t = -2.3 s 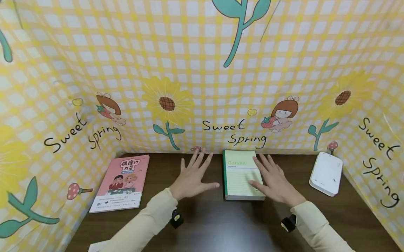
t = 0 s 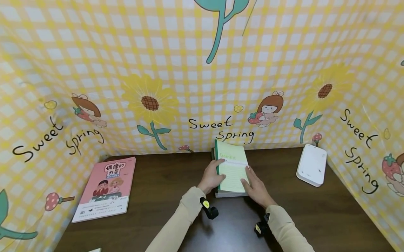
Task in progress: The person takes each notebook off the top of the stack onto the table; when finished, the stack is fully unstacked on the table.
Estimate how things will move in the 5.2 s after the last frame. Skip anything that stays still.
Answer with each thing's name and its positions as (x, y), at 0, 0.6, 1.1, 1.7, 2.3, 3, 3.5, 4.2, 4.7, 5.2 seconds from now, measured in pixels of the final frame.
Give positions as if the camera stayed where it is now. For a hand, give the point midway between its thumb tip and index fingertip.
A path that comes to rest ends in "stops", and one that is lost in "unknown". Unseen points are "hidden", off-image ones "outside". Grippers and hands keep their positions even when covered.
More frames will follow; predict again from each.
green Gambit notebook: (232, 167) (188, 166) (191, 175) (183, 174) (152, 177) stops
beige Gambit notebook: hidden (231, 169) (231, 169) (231, 169) (231, 169) (231, 169) (231, 169) (231, 168) (207, 160) (192, 173)
left hand: (218, 166) (173, 168) (181, 175) (193, 183) (163, 183) (202, 171) (215, 173) (215, 167) (188, 163) (173, 174)

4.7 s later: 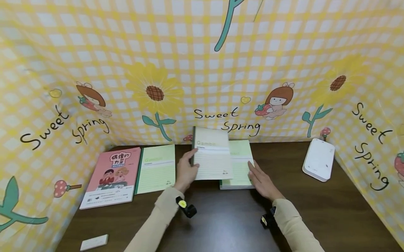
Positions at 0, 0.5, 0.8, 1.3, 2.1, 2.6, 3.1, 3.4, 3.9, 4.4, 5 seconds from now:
beige Gambit notebook: (212, 153) (196, 165) stops
green Gambit notebook: (239, 162) (239, 162) (239, 162) (239, 162) (251, 165) (278, 158) (276, 164) stops
left hand: (192, 156) (177, 166) (180, 174) (220, 168) (219, 165) (218, 165) (218, 165) (218, 165) (216, 164) (218, 167) (218, 169)
right hand: (242, 165) (241, 166) (240, 166) (239, 167) (260, 167) (287, 163) (283, 170) (270, 164) (241, 167) stops

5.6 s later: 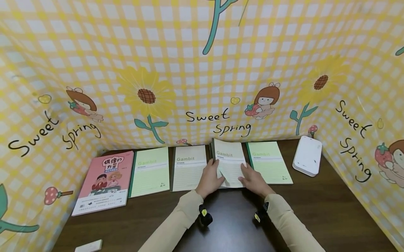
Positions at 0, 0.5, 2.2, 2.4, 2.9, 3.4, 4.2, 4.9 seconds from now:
beige Gambit notebook: (230, 163) (215, 163) (147, 231) (146, 228) stops
beige Gambit notebook: hidden (229, 162) (229, 162) (229, 162) (229, 162) (229, 162) (222, 162) (197, 227)
left hand: (214, 166) (195, 170) (138, 229) (165, 200) (215, 171) (216, 169) (204, 164) (178, 233)

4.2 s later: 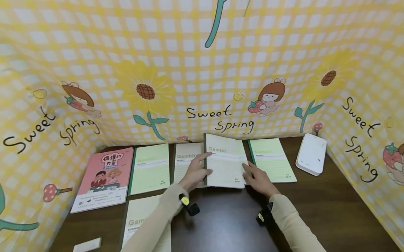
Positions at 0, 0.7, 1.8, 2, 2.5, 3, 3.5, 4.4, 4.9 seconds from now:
beige Gambit notebook: (224, 161) (198, 226) (201, 225) stops
green Gambit notebook: (242, 153) (242, 153) (242, 153) (242, 153) (228, 165) (244, 165) (259, 216) (249, 221) (249, 221)
left hand: (205, 162) (179, 233) (214, 168) (216, 167) (209, 163) stops
right hand: (236, 167) (236, 168) (234, 168) (233, 168) (233, 165) (250, 163) (269, 215) (252, 207) (227, 166)

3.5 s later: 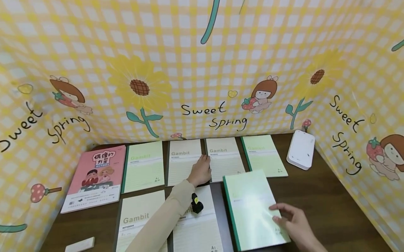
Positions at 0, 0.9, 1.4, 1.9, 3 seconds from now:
green Gambit notebook: (254, 209) (244, 216) stops
right hand: (262, 209) (247, 201) (221, 162) (223, 164) unknown

